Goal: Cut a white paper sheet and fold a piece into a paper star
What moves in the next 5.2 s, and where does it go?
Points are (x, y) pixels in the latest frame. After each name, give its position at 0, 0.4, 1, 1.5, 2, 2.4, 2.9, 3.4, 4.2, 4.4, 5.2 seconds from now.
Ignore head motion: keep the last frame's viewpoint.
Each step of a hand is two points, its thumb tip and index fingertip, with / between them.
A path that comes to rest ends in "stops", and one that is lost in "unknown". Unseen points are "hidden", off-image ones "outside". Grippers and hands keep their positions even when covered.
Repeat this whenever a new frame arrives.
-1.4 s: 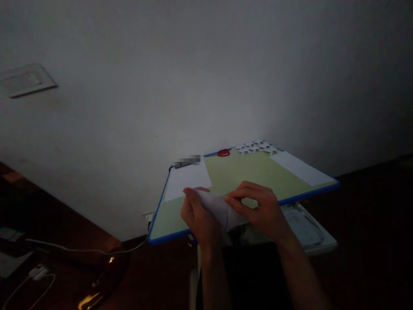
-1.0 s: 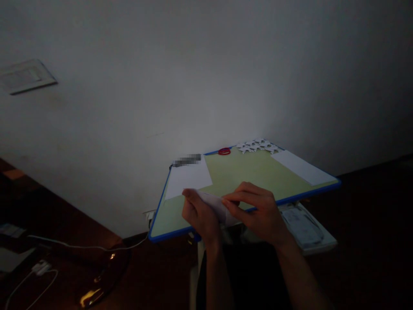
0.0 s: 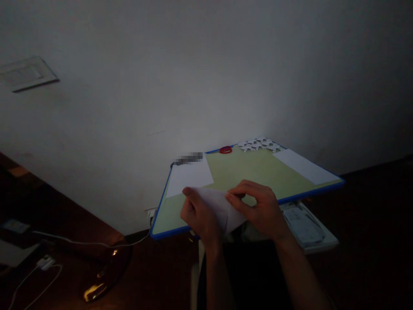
folded white paper: (221, 209) (224, 202) (225, 196) (224, 196) (221, 190) (219, 192) (219, 194) (218, 199) (222, 207) (221, 209) (224, 202)
left hand: (185, 187)/(200, 208) (196, 184)/(208, 198) (199, 180)/(209, 197) (203, 180)/(210, 195) (203, 179)/(212, 197) (198, 183)/(208, 197) (196, 182)/(205, 197) (191, 183)/(200, 194) (191, 182)/(196, 188) (187, 185)/(190, 190) (197, 183)/(206, 195)
right hand: (228, 195)/(228, 202) (233, 190)/(233, 196) (236, 186)/(235, 192) (235, 186)/(235, 191) (233, 185)/(230, 188) (231, 186)/(229, 190) (230, 188)/(228, 191) (226, 191)/(225, 195) (229, 194)/(228, 199) (228, 196)/(227, 200) (231, 191)/(233, 197)

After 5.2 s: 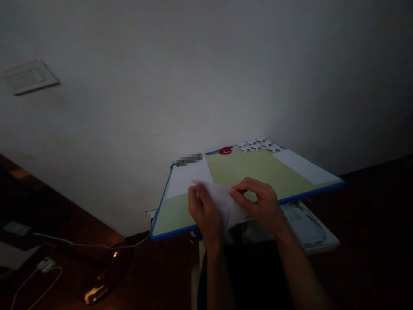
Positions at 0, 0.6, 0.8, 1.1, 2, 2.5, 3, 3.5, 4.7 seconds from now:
folded white paper: (225, 203) (226, 189) (229, 184) (226, 188) (239, 177) (241, 178) (244, 177) (239, 188) (228, 200)
left hand: (198, 184)/(207, 196) (205, 185)/(214, 199) (213, 182)/(219, 197) (212, 182)/(217, 193) (226, 184)/(227, 195) (232, 190)/(231, 202) (232, 190)/(231, 201) (225, 184)/(229, 196) (205, 180)/(209, 189)
right hand: (231, 192)/(233, 198) (239, 182)/(237, 186) (242, 179)/(240, 181) (237, 182)/(236, 184) (251, 173)/(250, 175) (253, 172)/(253, 175) (257, 172)/(256, 174) (249, 177)/(248, 182) (235, 188)/(236, 192)

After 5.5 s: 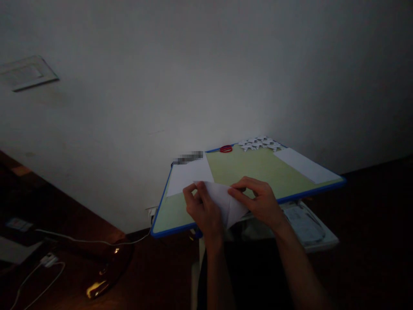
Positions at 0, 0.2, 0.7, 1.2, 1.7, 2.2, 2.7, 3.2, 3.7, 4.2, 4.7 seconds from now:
folded white paper: (224, 203) (222, 207) (224, 209) (223, 191) (226, 177) (233, 186) (235, 189) (234, 190) (232, 188) (243, 179) (246, 181)
left hand: (199, 181)/(201, 188) (193, 183)/(199, 189) (192, 186)/(196, 189) (203, 180)/(201, 175) (216, 179)/(220, 183) (220, 179)/(222, 189) (230, 182)/(226, 185) (227, 180)/(225, 184) (209, 181)/(222, 175) (250, 188)/(242, 184) (240, 182)/(235, 182)
right hand: (229, 191)/(230, 195) (228, 192)/(229, 197) (228, 196)/(229, 201) (232, 184)/(232, 187) (238, 179)/(239, 176) (232, 182)/(233, 178) (237, 180)/(239, 186) (241, 184)/(230, 178) (233, 189)/(232, 169) (246, 179)/(250, 160) (242, 189)/(252, 157)

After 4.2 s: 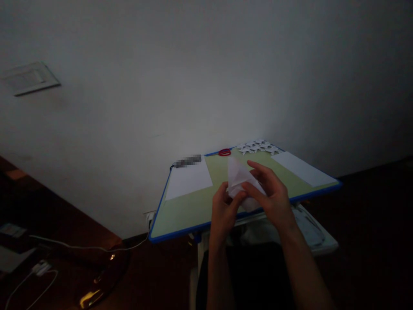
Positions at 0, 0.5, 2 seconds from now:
folded white paper: (242, 183) (244, 185) (251, 190)
left hand: (248, 191)/(241, 187) (238, 185)/(234, 185) (241, 189)/(242, 190)
right hand: (244, 183)/(248, 165) (241, 192)/(250, 161) (247, 186)/(256, 163)

